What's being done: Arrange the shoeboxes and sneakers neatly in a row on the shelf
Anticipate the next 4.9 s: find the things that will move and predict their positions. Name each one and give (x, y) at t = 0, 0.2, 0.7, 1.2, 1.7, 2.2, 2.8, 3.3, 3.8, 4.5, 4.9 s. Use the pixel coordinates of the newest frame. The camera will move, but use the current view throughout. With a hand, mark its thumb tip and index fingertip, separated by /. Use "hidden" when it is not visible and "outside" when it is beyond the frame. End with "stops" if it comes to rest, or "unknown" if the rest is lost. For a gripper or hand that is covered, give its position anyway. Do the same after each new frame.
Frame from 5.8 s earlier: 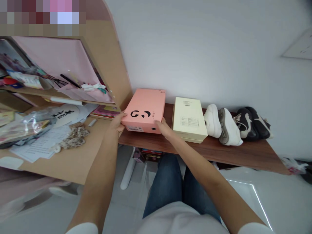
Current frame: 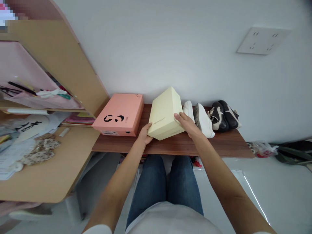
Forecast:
cream shoebox: (166, 114) (163, 114) (159, 115) (159, 116) stops
white sneaker: (188, 111) (188, 111) (188, 111) (188, 111) (188, 111) (188, 111) (197, 118) (193, 117) (194, 116) (187, 117) (184, 117)
white sneaker: (204, 120) (204, 120) (204, 120) (204, 120) (204, 120) (204, 120) (204, 120) (204, 122) (205, 120) (198, 116) (195, 117)
left hand: (152, 124)/(157, 122) (150, 121)/(152, 118) (148, 120)/(149, 116) (148, 121)/(148, 116) (148, 123)/(149, 118) (151, 119)/(147, 110) (187, 124)/(183, 111) (190, 130)/(181, 122) (192, 128)/(188, 121) (187, 130)/(189, 127) (186, 129)/(187, 126)
right hand: (177, 116)/(176, 115) (175, 117)/(173, 116) (174, 123)/(169, 119) (172, 125)/(168, 121) (170, 126)/(167, 122) unknown

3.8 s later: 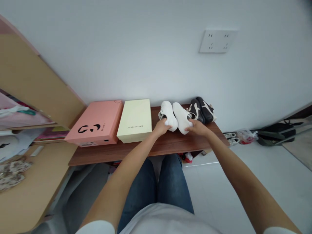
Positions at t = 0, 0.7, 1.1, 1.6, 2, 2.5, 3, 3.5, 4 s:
white sneaker: (168, 116) (163, 118) (161, 118) stops
white sneaker: (182, 118) (177, 115) (174, 116) stops
left hand: (171, 128)/(168, 121) (166, 130)/(169, 127) (165, 129)/(167, 126) (164, 128)/(165, 125) (180, 120)/(178, 116) (199, 124)/(194, 117) (200, 124)/(196, 122) (199, 125)/(198, 121) (199, 123)/(199, 120)
right hand: (184, 130)/(185, 125) (179, 128)/(178, 122) (177, 129)/(176, 123) (176, 128)/(174, 123) (185, 119)/(185, 116) (211, 114)/(214, 112) unknown

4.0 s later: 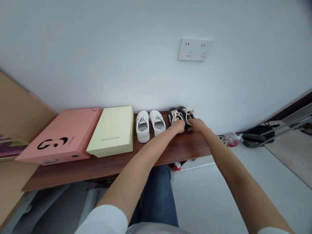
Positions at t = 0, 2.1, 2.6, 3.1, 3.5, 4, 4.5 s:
pink shoebox: (62, 135) (59, 137) (28, 171) (52, 148) (64, 136) stops
left hand: (183, 131)/(183, 128) (28, 157)/(41, 157) outside/(9, 200) unknown
right hand: (189, 130)/(189, 125) (52, 169)/(58, 146) outside/(30, 216) (76, 217)/(72, 205) (112, 186)/(111, 179) (125, 138)/(128, 137) (125, 149)/(124, 145)

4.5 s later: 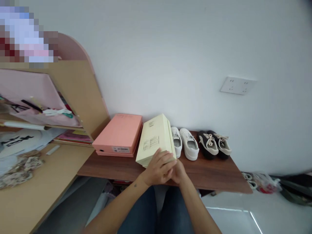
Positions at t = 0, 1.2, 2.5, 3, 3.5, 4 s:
white sneaker: (189, 144) (195, 143) (196, 146) stops
left hand: (170, 170)/(175, 164) (184, 146)/(182, 146) (218, 148)/(211, 145) (184, 169)/(184, 160) (141, 153)/(138, 147) (145, 154)/(143, 147)
right hand: (167, 159)/(162, 155) (203, 147)/(202, 150) (234, 148)/(231, 149) (231, 151)/(239, 149) (165, 149)/(170, 143) (171, 152)/(175, 148)

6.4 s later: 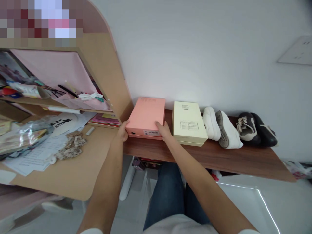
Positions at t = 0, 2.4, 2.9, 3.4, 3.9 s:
pink shoebox: (146, 118) (155, 116) (152, 113) (146, 115) (146, 116)
left hand: (130, 121)/(133, 121) (144, 126)/(146, 126) (132, 122)/(134, 122) (126, 120)/(128, 116) (128, 121)/(128, 115)
right hand: (156, 122)/(164, 121) (163, 118)/(168, 107) unknown

